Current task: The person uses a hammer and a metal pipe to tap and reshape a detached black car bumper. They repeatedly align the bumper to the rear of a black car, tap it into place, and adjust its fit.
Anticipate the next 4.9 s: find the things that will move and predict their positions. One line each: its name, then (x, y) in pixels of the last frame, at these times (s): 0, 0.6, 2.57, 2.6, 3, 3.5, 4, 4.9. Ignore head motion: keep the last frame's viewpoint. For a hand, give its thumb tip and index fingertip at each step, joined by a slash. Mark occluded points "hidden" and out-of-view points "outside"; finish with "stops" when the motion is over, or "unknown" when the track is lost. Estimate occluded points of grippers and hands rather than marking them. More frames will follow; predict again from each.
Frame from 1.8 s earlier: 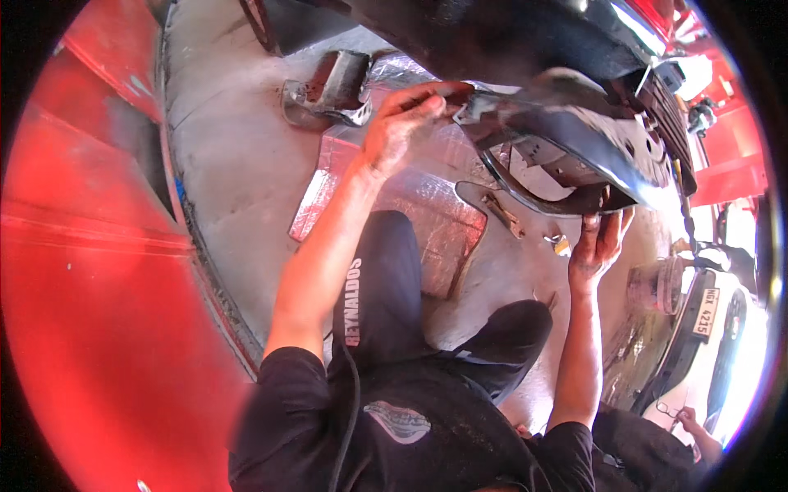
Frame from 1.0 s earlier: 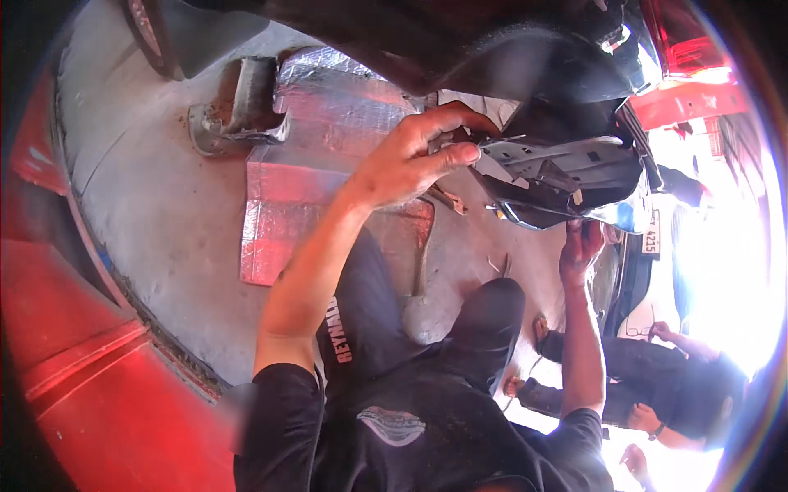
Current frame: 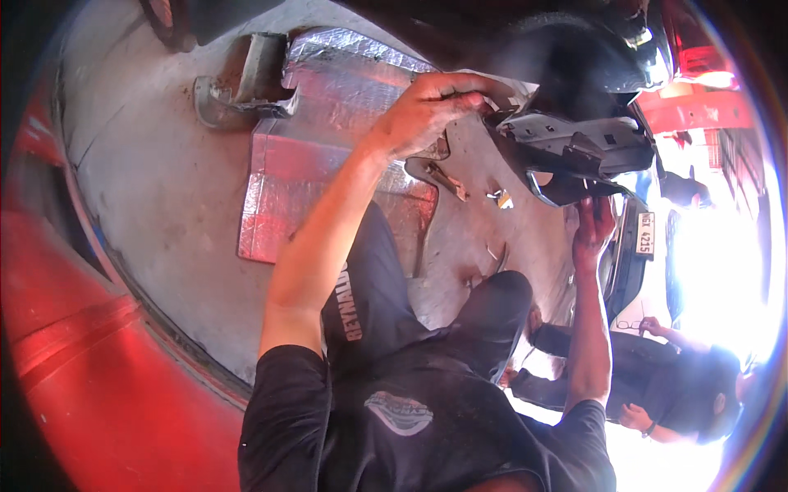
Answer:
black metal car bumper: (574, 150) (574, 154) (538, 115) (536, 112) (535, 108) outside (473, 71) (572, 138)
left hand: (487, 102)/(507, 96) (512, 111)/(515, 109) (558, 43)/(498, 29) (558, 42)/(491, 25) (547, 29)/(491, 4) unknown
right hand: (587, 197)/(587, 187) (581, 214)/(581, 196) (521, 161)/(559, 141) (522, 155)/(560, 135) (521, 164)/(555, 146) (428, 225)/(425, 215) (443, 295)/(443, 285) (622, 154)/(612, 139)

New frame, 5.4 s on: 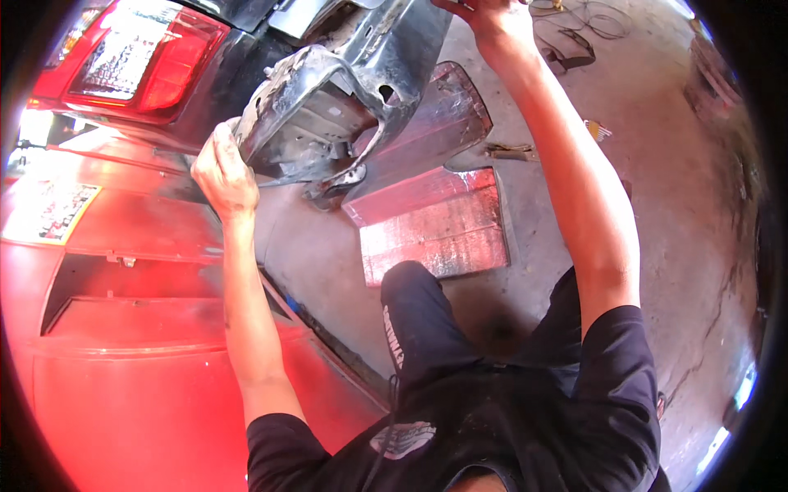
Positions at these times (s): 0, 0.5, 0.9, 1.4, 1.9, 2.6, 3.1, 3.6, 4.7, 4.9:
black metal car bumper: (326, 105) (326, 104) (318, 105) (305, 134) (303, 138) (297, 153) (299, 146) (313, 147) (316, 122) (320, 119)
wooden-handled hammer: outside (494, 4) (531, 172) (449, 204) (365, 177) (367, 238) (366, 165) (388, 144) (448, 143) (427, 117)
left hand: (222, 128)/(235, 119) (229, 117)/(243, 117) (245, 110)/(254, 110) (241, 100)/(256, 121) (241, 101)/(269, 126) (241, 114)/(258, 132) (241, 112)/(261, 122) (247, 106)/(267, 119) (242, 112)/(256, 114) (243, 114)/(255, 106)
right hand: outside outside (522, 191)/(527, 170) (471, 241)/(485, 221) (402, 244)/(416, 195) (393, 251)/(399, 211) (418, 227)/(420, 189) (450, 184)/(416, 135) (506, 159)/(469, 121) (491, 145)/(453, 106)

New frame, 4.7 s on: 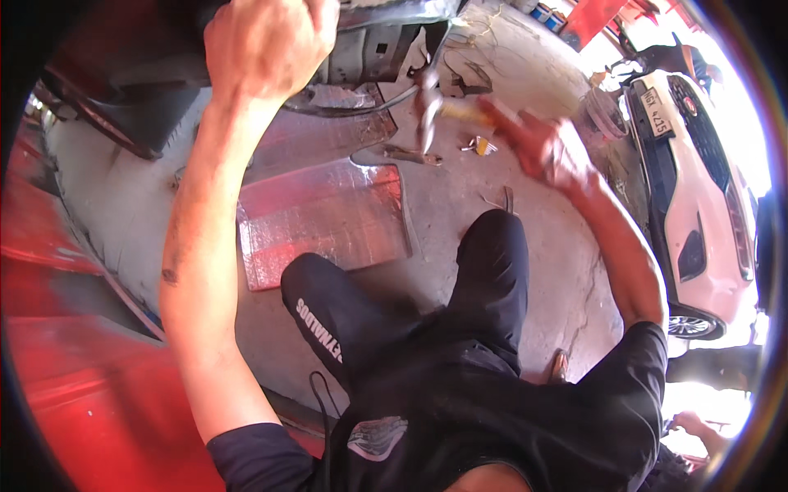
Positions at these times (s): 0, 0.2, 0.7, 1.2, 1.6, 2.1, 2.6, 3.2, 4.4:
black metal car bumper: (382, 43) (371, 45) (370, 40) (376, 39) (381, 31) (362, 33) (348, 39) (347, 38) (308, 46)
wooden-handled hammer: (462, 113) (466, 87) (433, 117) (400, 112) (395, 117) (495, 113) (464, 38) (529, 90) (499, 212)
left hand: outside/(296, 5) outside outside/(287, 8) outside/(288, 0) outside/(286, 0) outside/(273, 1) (263, 6)/(265, 9) (243, 4)/(248, 19) (210, 7)/(207, 28)
right hand: (497, 137)/(482, 102) (493, 123)/(481, 87) (439, 164)/(437, 142) (408, 164)/(403, 134) (399, 168)/(397, 142) (475, 155)/(461, 125) (477, 91)/(463, 56) (504, 128)/(485, 105) (486, 237)/(487, 224)

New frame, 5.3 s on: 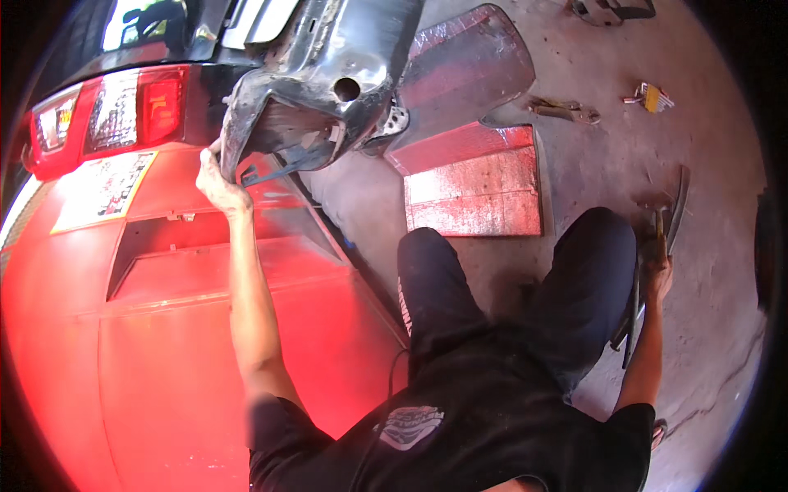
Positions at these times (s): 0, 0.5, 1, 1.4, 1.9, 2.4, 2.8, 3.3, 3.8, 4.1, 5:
black metal car bumper: (295, 105) (299, 102) (302, 105) (304, 109) (301, 109) (283, 134) (283, 116) (313, 104) (297, 124) (311, 119) (302, 114)
wooden-handled hammer: (661, 240) (668, 241) (658, 238) (661, 226) (666, 221) stops
left hand: (200, 156)/(223, 137) (209, 152)/(228, 135) (213, 154)/(229, 135) (220, 144)/(231, 129) (221, 136)/(231, 121) (216, 137)/(230, 123) (224, 142)/(241, 120) (333, 120)/(343, 104) (323, 123)/(334, 109) (346, 121)/(355, 110) (358, 135)/(361, 121)
right hand: (655, 262)/(663, 238) (669, 258)/(673, 238) (656, 254)/(663, 237) (665, 251)/(672, 228) (638, 267)/(648, 255) (650, 251)/(656, 243) (496, 139)/(489, 110) (335, 166)/(328, 157) (330, 156)/(333, 138) (338, 151)/(342, 134) (336, 157)/(337, 144)

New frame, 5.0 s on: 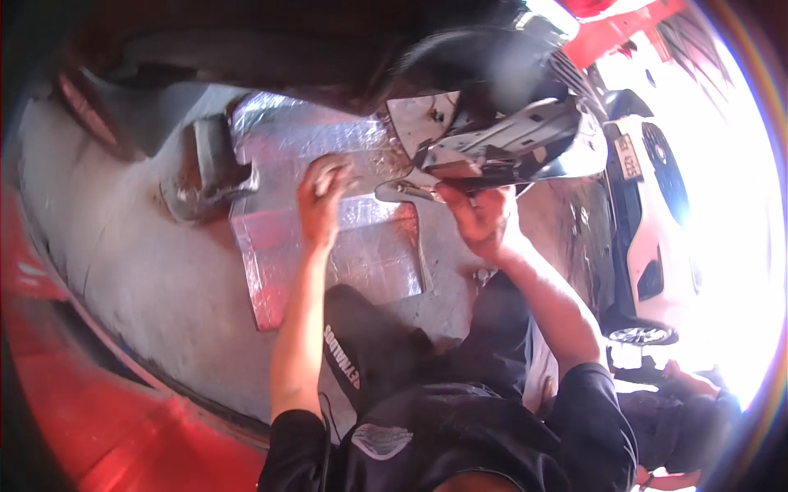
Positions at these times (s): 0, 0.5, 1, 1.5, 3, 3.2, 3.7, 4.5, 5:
black metal car bumper: (523, 145) (524, 151) (497, 139) (497, 125) (537, 140) (545, 136) (579, 143) (579, 141) (591, 135)
ribbed black plastic bumper step cover: (579, 84) (579, 84) (579, 84) (579, 84) (583, 72) (573, 64) stops
left hand: (344, 172)/(342, 157) (218, 203)/(206, 183) (227, 191)/(211, 174) (585, 131)/(587, 110) (560, 99)/(538, 74) (564, 105)/(544, 79) (571, 130)/(559, 99) (573, 130)/(568, 99) (569, 134)/(566, 105)
right hand: (440, 194)/(438, 178) (421, 194)/(425, 179) (412, 194)/(419, 186) (441, 231)/(462, 192) (563, 105)/(552, 70) (554, 92)/(539, 70) (580, 103)/(558, 75) (547, 88)/(527, 65) (597, 113)/(584, 85)

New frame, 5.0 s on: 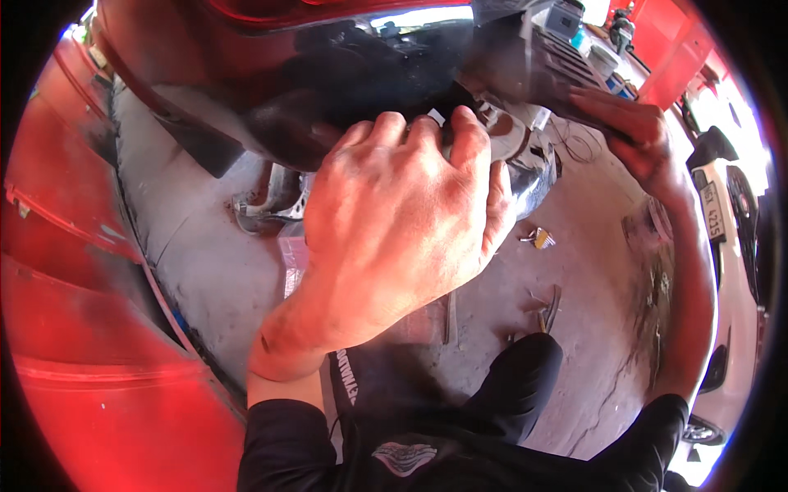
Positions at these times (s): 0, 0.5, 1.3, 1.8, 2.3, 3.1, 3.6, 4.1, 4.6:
black metal car bumper: (523, 160) (529, 153) (509, 168) (504, 165) (510, 151) (521, 153) (514, 156) (380, 201) (374, 201)
ribbed black plastic bumper step cover: (548, 68) (593, 82) (551, 81) (560, 84) (567, 82) (544, 78) (544, 73) (586, 90) (588, 90)
left hand: (473, 165)/(464, 123) (475, 175)/(465, 129) (461, 167)/(449, 112) (445, 179)/(444, 116) (471, 177)/(451, 123) (467, 177)/(454, 122) (457, 178)/(458, 123) (486, 188)/(460, 138) (494, 185)/(469, 141)
right hand: (611, 133)/(573, 92) (636, 149)/(615, 103) (602, 146)/(571, 103) (620, 151)/(596, 107) (624, 154)/(596, 108) (579, 137)/(543, 92) (599, 146)/(562, 98) (613, 141)/(599, 106) (627, 157)/(609, 113)

